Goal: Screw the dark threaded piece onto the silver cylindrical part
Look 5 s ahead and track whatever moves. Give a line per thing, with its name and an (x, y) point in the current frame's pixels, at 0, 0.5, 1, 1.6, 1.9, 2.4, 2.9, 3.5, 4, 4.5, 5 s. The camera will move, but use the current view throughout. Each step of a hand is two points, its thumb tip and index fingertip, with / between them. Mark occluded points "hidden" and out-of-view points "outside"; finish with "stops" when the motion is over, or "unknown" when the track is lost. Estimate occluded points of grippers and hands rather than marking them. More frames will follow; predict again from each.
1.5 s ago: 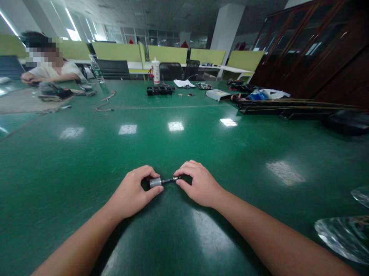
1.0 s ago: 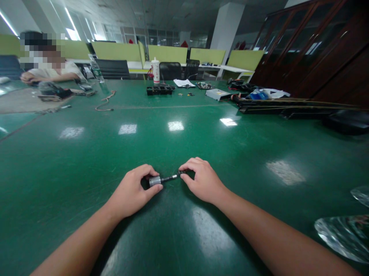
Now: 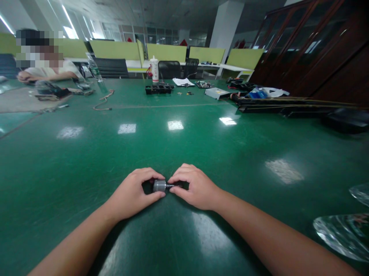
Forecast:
silver cylindrical part with shaft: (160, 186) (161, 185) (159, 185) (158, 185) (157, 185) (155, 182) (155, 181) (153, 179) (159, 186) (159, 185) (159, 188)
dark threaded piece: (175, 185) (176, 185) (175, 185) (175, 184) (175, 184) (177, 180) (179, 177) (183, 170) (174, 185) stops
left hand: (164, 193)/(165, 183) (166, 192)/(164, 185) (165, 192)/(165, 185) (163, 190)/(160, 185) (162, 190)/(159, 186) (161, 187)/(157, 183) (160, 185)/(157, 182) (159, 183)/(156, 180) (162, 193)/(162, 184) (163, 191)/(163, 184) (163, 195)/(161, 188)
right hand: (171, 190)/(168, 187) (170, 190)/(167, 185) (170, 191)/(168, 186) (171, 189)/(169, 185) (172, 188)/(170, 185) (174, 184)/(172, 183) (177, 181)/(174, 179) (183, 173)/(179, 171) (172, 189)/(165, 178) (171, 189)/(167, 185) (171, 191)/(167, 186)

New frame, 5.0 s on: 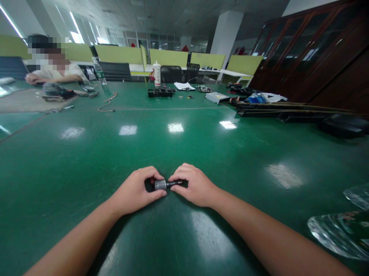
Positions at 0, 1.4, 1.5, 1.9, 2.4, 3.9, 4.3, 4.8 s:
silver cylindrical part with shaft: (161, 185) (143, 222) (145, 211) (144, 207) (143, 206) (145, 203) (145, 203) (142, 201)
dark threaded piece: (175, 183) (165, 213) (165, 208) (165, 205) (164, 202) (169, 200) (170, 199) (183, 189)
left hand: (165, 192)/(163, 185) (146, 231)/(146, 220) (148, 220)/(146, 211) (148, 218)/(146, 207) (151, 215)/(144, 206) (154, 212)/(146, 203) (153, 212)/(146, 204) (151, 209)/(145, 201)
right hand: (172, 188)/(168, 184) (161, 220)/(156, 216) (161, 213)/(157, 208) (160, 212)/(157, 206) (160, 210)/(157, 204) (166, 205)/(163, 201) (168, 204)/(165, 201) (178, 195)/(175, 191)

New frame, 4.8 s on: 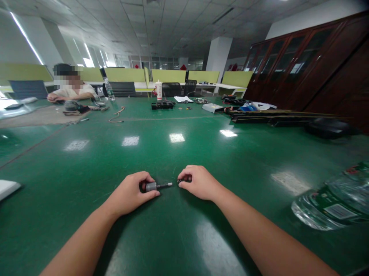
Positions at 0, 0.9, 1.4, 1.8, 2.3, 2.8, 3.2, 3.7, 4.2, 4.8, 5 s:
silver cylindrical part with shaft: (152, 187) (157, 188) (157, 190) (159, 192) (158, 191) (157, 190) (156, 188) (154, 186) (154, 186) (159, 189) (159, 188)
dark threaded piece: (184, 179) (171, 188) (171, 189) (173, 190) (172, 189) (172, 189) (174, 187) (182, 180) (181, 181) (173, 188) (173, 187)
left hand: (159, 192)/(154, 188) (162, 192)/(160, 189) (161, 199)/(160, 190) (163, 199)/(162, 192) (163, 198)/(161, 192) (162, 198)/(160, 192) (161, 194)/(159, 189) (159, 192)/(157, 187) (160, 192)/(157, 187) (163, 197)/(164, 189) (164, 192)/(165, 188)
right hand: (181, 184)/(178, 181) (171, 194)/(164, 187) (170, 194)/(165, 189) (167, 195)/(164, 191) (168, 195)/(165, 191) (170, 194)/(167, 191) (172, 191)/(169, 189) (179, 184)/(176, 182) (177, 185)/(174, 183) (172, 193)/(166, 187) (172, 192)/(167, 188)

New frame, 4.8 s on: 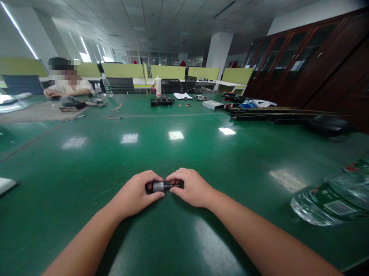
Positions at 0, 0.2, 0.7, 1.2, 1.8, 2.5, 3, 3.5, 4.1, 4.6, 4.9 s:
dark threaded piece: (173, 185) (172, 184) (172, 185) (173, 186) (174, 185) (174, 185) (175, 184) (177, 182) (184, 178) (173, 185) (172, 184)
right hand: (171, 190)/(165, 184) (172, 189)/(166, 185) (171, 189)/(166, 185) (168, 192)/(165, 187) (170, 190)/(166, 187) (172, 189)/(169, 187) (172, 188)/(170, 186) (174, 187)/(172, 185) (180, 182)/(178, 180) (172, 189)/(166, 184) (171, 187)/(165, 182)

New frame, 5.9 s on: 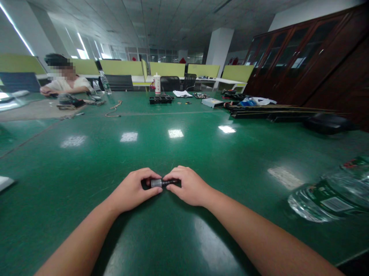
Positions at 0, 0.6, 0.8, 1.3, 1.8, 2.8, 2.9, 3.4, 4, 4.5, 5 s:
dark threaded piece: (171, 182) (171, 183) (171, 183) (173, 182) (175, 181) (181, 177) (181, 177) (171, 183) stops
right hand: (167, 187)/(163, 182) (168, 188)/(164, 184) (168, 188)/(166, 184) (171, 186)/(168, 183) (172, 185)/(169, 184) (176, 181)/(173, 179) (176, 181)/(173, 179) (168, 187)/(163, 181) (168, 187)/(164, 184) stops

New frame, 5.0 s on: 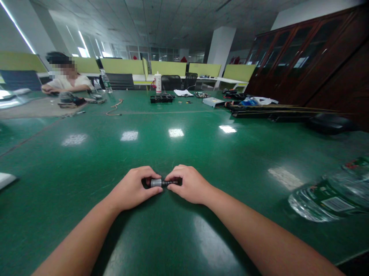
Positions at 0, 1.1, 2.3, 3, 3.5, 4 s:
dark threaded piece: (171, 182) (177, 179) (172, 180) (172, 181) (174, 180) (183, 172)
right hand: (169, 187)/(165, 184) (173, 183)/(172, 180) (169, 184)/(163, 178) (169, 186)/(165, 183) (170, 185)/(169, 182) (178, 175)/(178, 173)

